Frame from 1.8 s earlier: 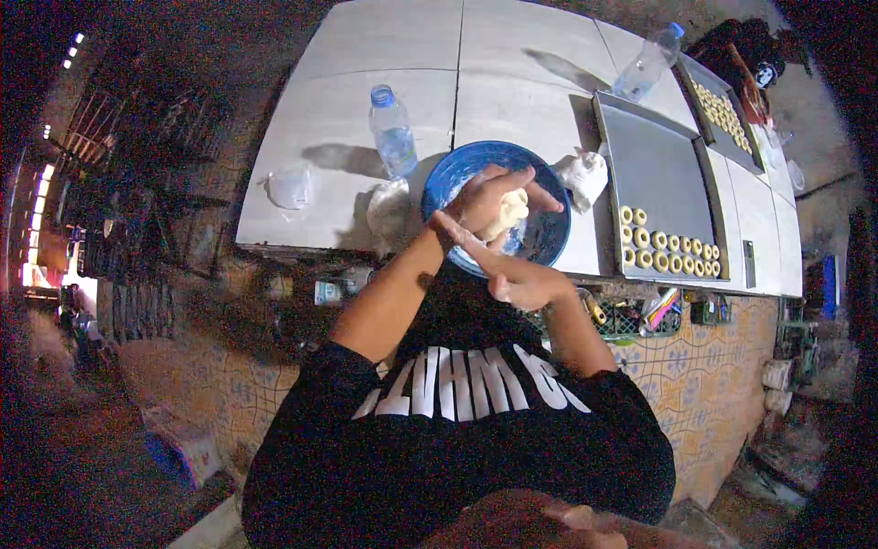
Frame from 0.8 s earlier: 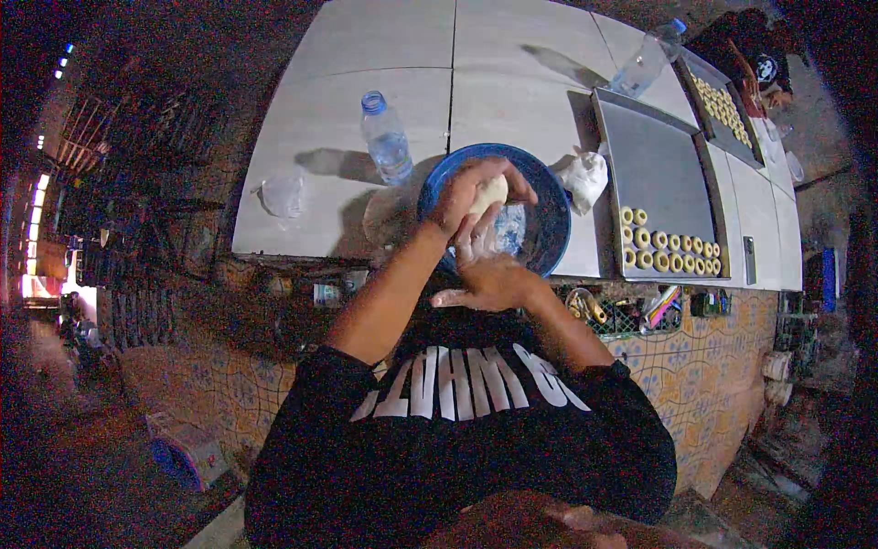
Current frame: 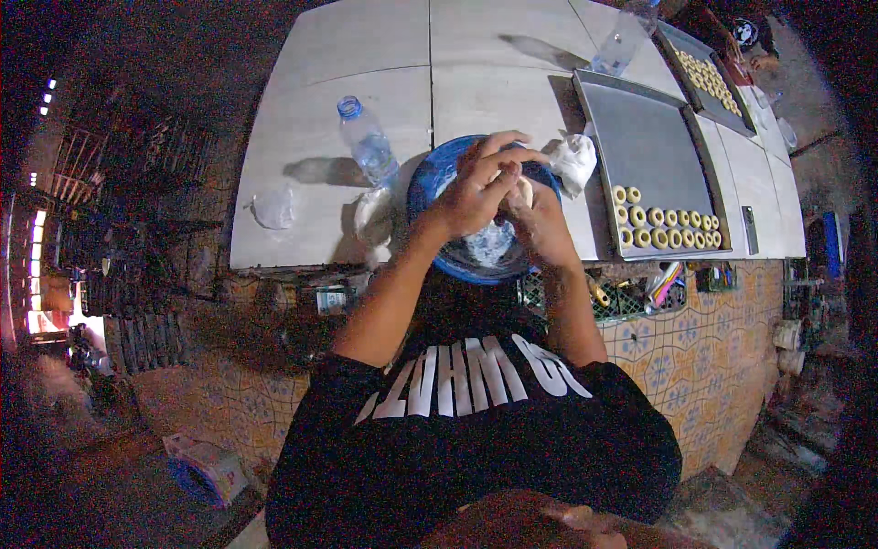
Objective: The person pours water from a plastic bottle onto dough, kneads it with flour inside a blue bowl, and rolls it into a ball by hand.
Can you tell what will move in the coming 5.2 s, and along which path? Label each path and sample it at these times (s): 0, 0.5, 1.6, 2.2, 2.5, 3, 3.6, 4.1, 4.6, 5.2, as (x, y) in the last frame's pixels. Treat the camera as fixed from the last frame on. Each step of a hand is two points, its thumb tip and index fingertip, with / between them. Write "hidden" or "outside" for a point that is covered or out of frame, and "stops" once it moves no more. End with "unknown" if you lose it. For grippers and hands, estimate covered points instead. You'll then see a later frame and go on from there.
pale dough lump: (521, 192) (487, 187) (482, 184) (505, 149) (525, 155) (496, 175) (500, 175) (504, 166) (549, 154) (585, 189)
left hand: (516, 161)/(531, 157) (480, 125)/(491, 153) (465, 191)/(468, 186) (477, 141)/(514, 130) (506, 180)/(492, 130) (515, 151)/(516, 167) (526, 212)/(531, 146) (491, 196)/(514, 140) (534, 148)/(526, 106) (587, 152)/(569, 165)
right hand: (506, 184)/(492, 194) (495, 174)/(473, 173) (502, 194)/(500, 175) (472, 193)/(545, 102) (511, 180)/(512, 139) (502, 205)/(493, 194) (505, 231)/(489, 184) (535, 172)/(494, 168) (567, 161)/(560, 136) (613, 169)/(592, 179)

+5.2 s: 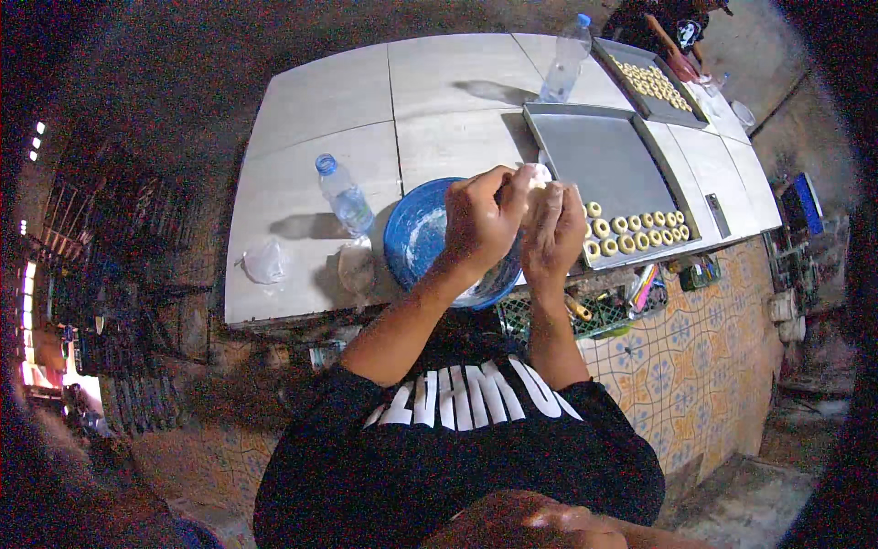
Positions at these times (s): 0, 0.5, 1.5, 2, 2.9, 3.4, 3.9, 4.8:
pale dough lump: (534, 206) (529, 228) (491, 194) (468, 210) (436, 195) (437, 206) stops
left hand: (528, 173)/(516, 188) (521, 162)/(515, 184) (517, 218)/(500, 168) (490, 238)/(463, 184) (467, 197)/(439, 165) (458, 224)/(444, 182) (463, 217)/(454, 185) (399, 163)/(435, 149)
right hand: (554, 183)/(540, 197) (582, 209)/(553, 200) (524, 209)/(508, 186) (503, 178)/(479, 181) (460, 207)/(456, 191) (476, 217)/(477, 195) (471, 213)/(475, 192) (455, 209)/(450, 190)

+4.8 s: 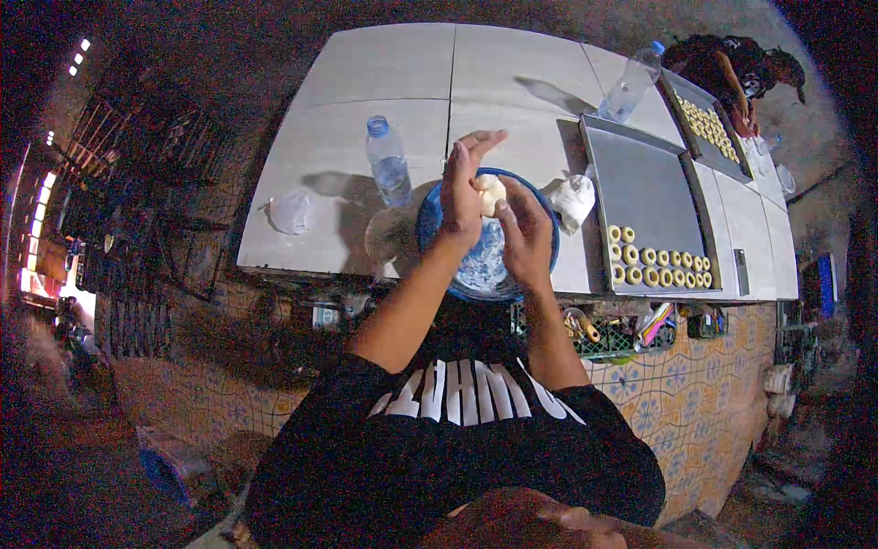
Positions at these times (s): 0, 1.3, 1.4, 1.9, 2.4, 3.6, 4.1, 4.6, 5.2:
pale dough lump: (488, 195) (554, 215) (563, 213) (568, 225) (559, 234) (563, 241) (520, 209) (501, 208) (524, 238)
left hand: (455, 142)/(492, 137) (557, 218)/(563, 195) (561, 228)/(568, 197) (574, 236)/(581, 204) (555, 249)/(574, 216) (540, 267)/(581, 220) (543, 219)/(546, 184) (519, 221)/(523, 189) (531, 254)/(548, 178)
right hand: (500, 202)/(498, 182) (544, 223)/(559, 198) (549, 226)/(557, 209) (584, 239)/(583, 216) (560, 246)/(574, 214) (582, 229)/(561, 239) (528, 246)/(526, 219) (546, 231)/(543, 210) (561, 182)/(522, 179)

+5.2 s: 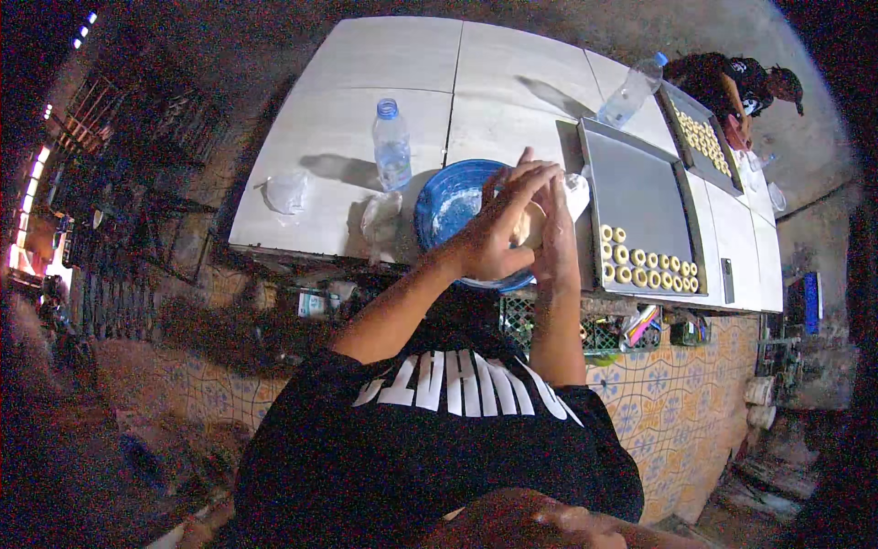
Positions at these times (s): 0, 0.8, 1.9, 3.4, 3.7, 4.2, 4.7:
pale dough lump: (523, 226) (508, 217) (513, 208) (527, 205) (521, 199) (556, 212) (566, 206)
left hand: (528, 242)/(550, 168) (525, 175)/(509, 116) (515, 170)/(524, 123) (525, 216)/(537, 185) (520, 195)/(524, 185) (560, 226)/(569, 198) (576, 215)/(578, 186)
right hand: (561, 175)/(523, 170) (550, 223)/(519, 173) (545, 195)/(505, 181) (541, 200)/(517, 196) (524, 201)/(508, 190) (569, 217)/(545, 216) (603, 234)/(575, 203)

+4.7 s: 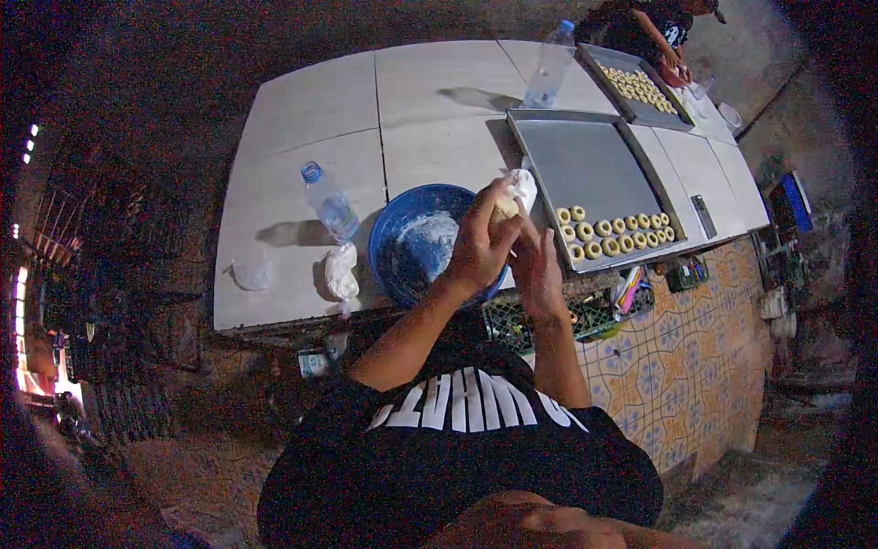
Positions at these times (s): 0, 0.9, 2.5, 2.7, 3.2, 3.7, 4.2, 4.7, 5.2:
pale dough lump: (506, 209) (530, 259) (478, 229) (448, 225) (449, 251) (477, 218) (461, 230) (477, 219) (491, 207)
left hand: (517, 215)/(512, 185) (527, 271)/(538, 242) (469, 193)/(483, 203) (442, 202)/(452, 201) (456, 213)/(453, 168) (505, 206)/(502, 140) (479, 227)/(478, 154) (456, 228)/(476, 146) (494, 239)/(506, 138)
right hand: (550, 224)/(517, 200) (564, 219)/(526, 208) (475, 249)/(485, 222) (451, 238)/(455, 219) (478, 208)/(449, 189) (509, 188)/(489, 158) (488, 199)/(485, 164) (505, 205)/(509, 140) (513, 200)/(507, 145)

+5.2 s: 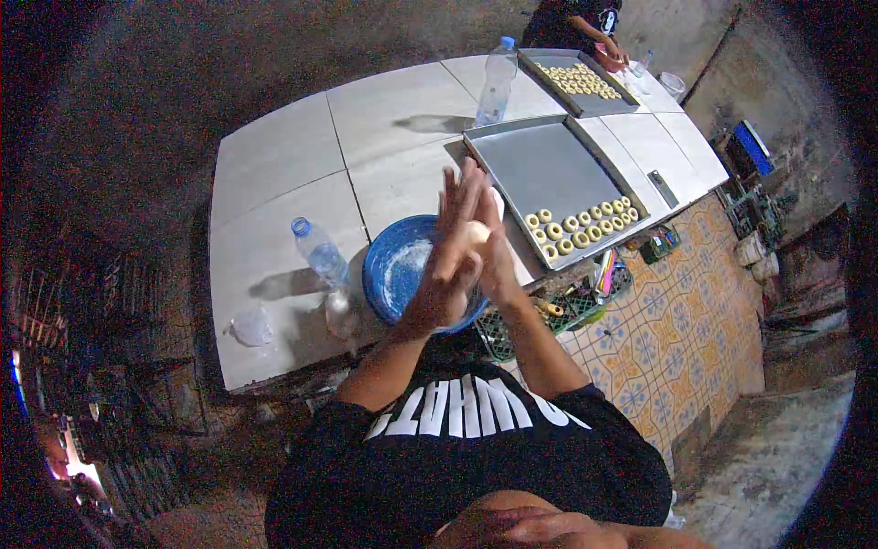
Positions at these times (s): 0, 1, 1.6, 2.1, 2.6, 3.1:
pale dough lump: (475, 236) (413, 243) (410, 246) (426, 252) (409, 276) (422, 278)
left hand: (486, 265)/(478, 176) (401, 200)/(386, 167) (396, 234)/(403, 198) (411, 237)/(421, 214) (398, 269)/(398, 237) (401, 274)/(397, 254)
right hand: (492, 227)/(476, 176) (441, 233)/(416, 213) (456, 221)/(434, 184) (472, 227)/(444, 195) (432, 249)/(408, 231) (423, 292)/(422, 264)

